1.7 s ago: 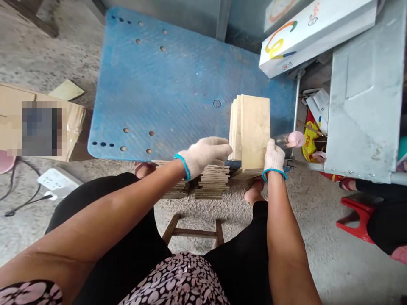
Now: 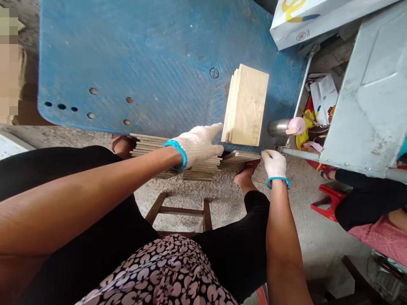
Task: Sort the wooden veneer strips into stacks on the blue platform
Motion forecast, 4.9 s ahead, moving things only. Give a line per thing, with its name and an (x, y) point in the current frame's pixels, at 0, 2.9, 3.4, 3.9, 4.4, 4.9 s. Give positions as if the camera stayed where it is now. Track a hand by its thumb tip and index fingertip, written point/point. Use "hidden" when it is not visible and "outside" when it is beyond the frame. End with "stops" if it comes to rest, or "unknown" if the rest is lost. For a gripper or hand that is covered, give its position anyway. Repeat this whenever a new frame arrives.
wooden veneer strip with dark stains: hidden (245, 174) (242, 157) (238, 141) (239, 135) (248, 119)
left hand: (222, 148)/(221, 126) (235, 180)/(235, 166) unknown

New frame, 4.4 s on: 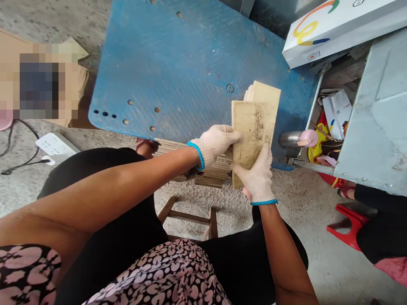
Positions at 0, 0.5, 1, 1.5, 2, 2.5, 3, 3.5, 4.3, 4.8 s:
wooden veneer strip with dark stains: (252, 142) (261, 129) (265, 112) (263, 113) stops
wooden veneer strip with speckled edge: hidden hidden hidden hidden hidden (253, 167) (251, 170) (259, 177) (273, 176) (257, 137)
left hand: (241, 139)/(241, 139) (243, 136)/(245, 135) (238, 153)/(237, 156) (235, 152)/(232, 155) (236, 152)/(230, 154) (242, 160)/(240, 158) (241, 161)/(239, 159) (239, 163)/(237, 163) (257, 179)/(246, 184) (247, 140)/(246, 142)
right hand: (232, 165)/(265, 143) (245, 146)/(273, 131) (249, 126)/(277, 119) (247, 126)/(274, 119) (272, 153)/(275, 154) (260, 168)/(271, 160) (261, 176)/(263, 172) (276, 182)/(275, 185) unknown

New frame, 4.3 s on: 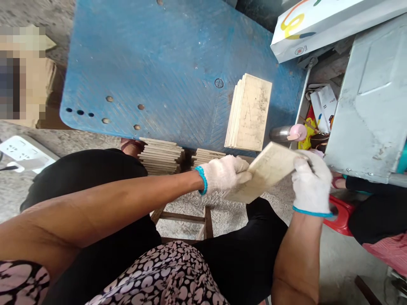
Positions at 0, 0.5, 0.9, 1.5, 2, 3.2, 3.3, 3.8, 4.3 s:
wooden veneer strip with speckled edge: (264, 172) (248, 133) (262, 117) (254, 108) (255, 112) (255, 112) (255, 112) (255, 112) hidden
lightly smudged wooden veneer strip: hidden hidden hidden hidden hidden (248, 171) (253, 174) (282, 174) (253, 122)
left hand: (249, 176)/(238, 181) (238, 136)/(236, 139) (238, 140)/(236, 141) (227, 155)/(221, 157) (223, 162)/(222, 162) (227, 170)/(225, 169) (228, 174)/(227, 170) (247, 181)/(250, 181) (240, 143)/(240, 144)

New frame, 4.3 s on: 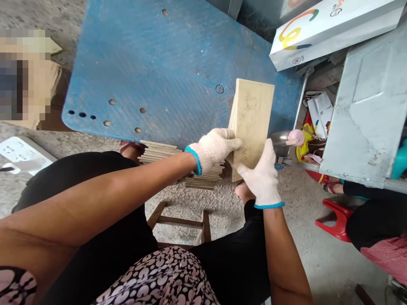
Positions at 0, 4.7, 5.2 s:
lightly smudged wooden veneer strip: (252, 127) (257, 119) (257, 119)
left hand: (240, 147)/(240, 148) (170, 234)/(173, 220) (180, 222)/(181, 212)

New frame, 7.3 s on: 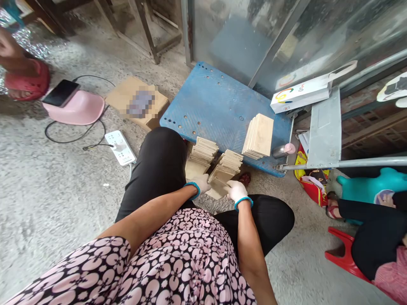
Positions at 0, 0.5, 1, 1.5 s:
plain wooden veneer strip: (218, 186) (226, 183) (224, 174) (215, 139)
left hand: (211, 187)/(210, 180) (223, 177)/(221, 182) (220, 167)/(217, 175) (210, 129)/(209, 140)
right hand: (223, 187)/(225, 190) (245, 177)/(244, 182) (242, 154)/(242, 158) (248, 127)/(247, 132)

